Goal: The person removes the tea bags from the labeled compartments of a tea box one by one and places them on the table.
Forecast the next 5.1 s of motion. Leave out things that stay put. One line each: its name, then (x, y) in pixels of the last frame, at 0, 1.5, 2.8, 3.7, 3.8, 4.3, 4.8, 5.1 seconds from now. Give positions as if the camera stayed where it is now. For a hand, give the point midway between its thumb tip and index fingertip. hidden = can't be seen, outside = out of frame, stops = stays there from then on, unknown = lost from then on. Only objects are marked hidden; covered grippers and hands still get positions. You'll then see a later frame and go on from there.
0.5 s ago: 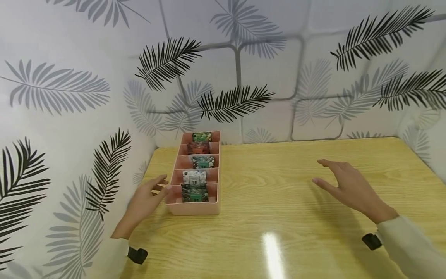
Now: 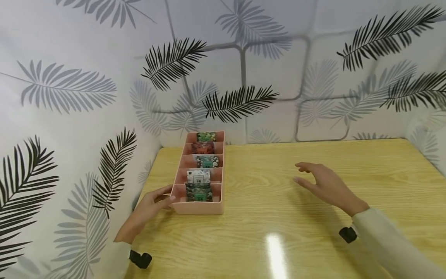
dark tea bag with green label: (199, 193) (199, 193) (201, 192) (228, 167) (233, 164) (249, 159) (252, 158) (248, 160)
right hand: (290, 169) (211, 185) (213, 181) (238, 155) (242, 152) (257, 147) stops

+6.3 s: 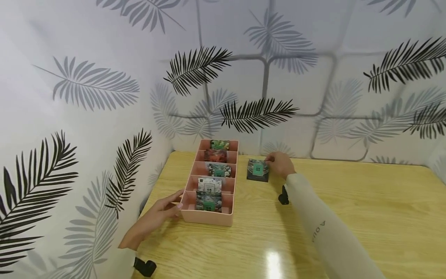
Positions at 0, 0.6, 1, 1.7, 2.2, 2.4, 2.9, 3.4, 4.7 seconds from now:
blue-gray tea bag with green label: (209, 204) (209, 204) (209, 204) (209, 204) (209, 204) (209, 204) (209, 204) (209, 203) (214, 195)
right hand: (263, 161) (262, 157) (251, 162) (223, 185) (218, 193) (217, 193) (218, 196) (218, 196) (226, 181)

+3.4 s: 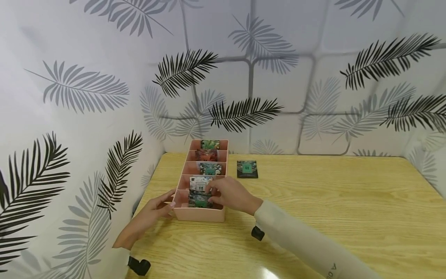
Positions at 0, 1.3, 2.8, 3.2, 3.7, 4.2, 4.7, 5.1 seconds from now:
blue-gray tea bag with green label: (201, 201) (205, 192) (250, 170) (261, 169) (270, 170) stops
right hand: (209, 194) (216, 178) (257, 158) (267, 157) (276, 158) stops

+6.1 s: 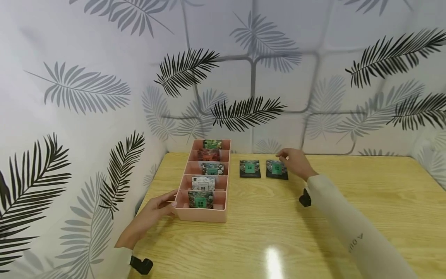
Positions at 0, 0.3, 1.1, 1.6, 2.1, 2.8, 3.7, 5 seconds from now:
dark tea bag with green label: (201, 200) (201, 200) (201, 200) (201, 200) (201, 200) (200, 200) (193, 200) (198, 191)
right hand: (275, 156) (266, 156) (237, 163) (221, 177) (212, 186) (210, 194) (202, 192) (208, 179)

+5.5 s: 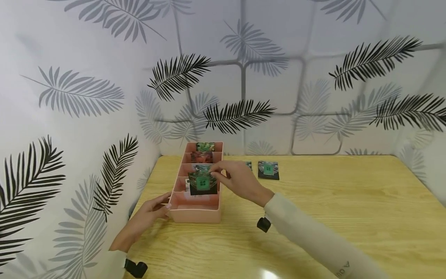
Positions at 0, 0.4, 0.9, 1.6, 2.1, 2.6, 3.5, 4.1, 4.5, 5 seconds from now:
dark tea bag with green label: (203, 183) (219, 177) (241, 171) (274, 172) (289, 174) (291, 175) (292, 171) stops
right hand: (213, 171) (229, 165) (251, 160) (280, 162) (293, 165) (296, 164) (294, 161) (294, 160) (287, 158) (264, 158)

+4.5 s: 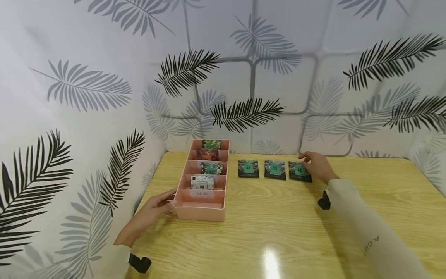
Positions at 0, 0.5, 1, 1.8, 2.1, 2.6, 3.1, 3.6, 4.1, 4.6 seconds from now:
right hand: (294, 159) (271, 158) (250, 158) (222, 171) (215, 175) (212, 177) (211, 175) (203, 180) (203, 180) (210, 170)

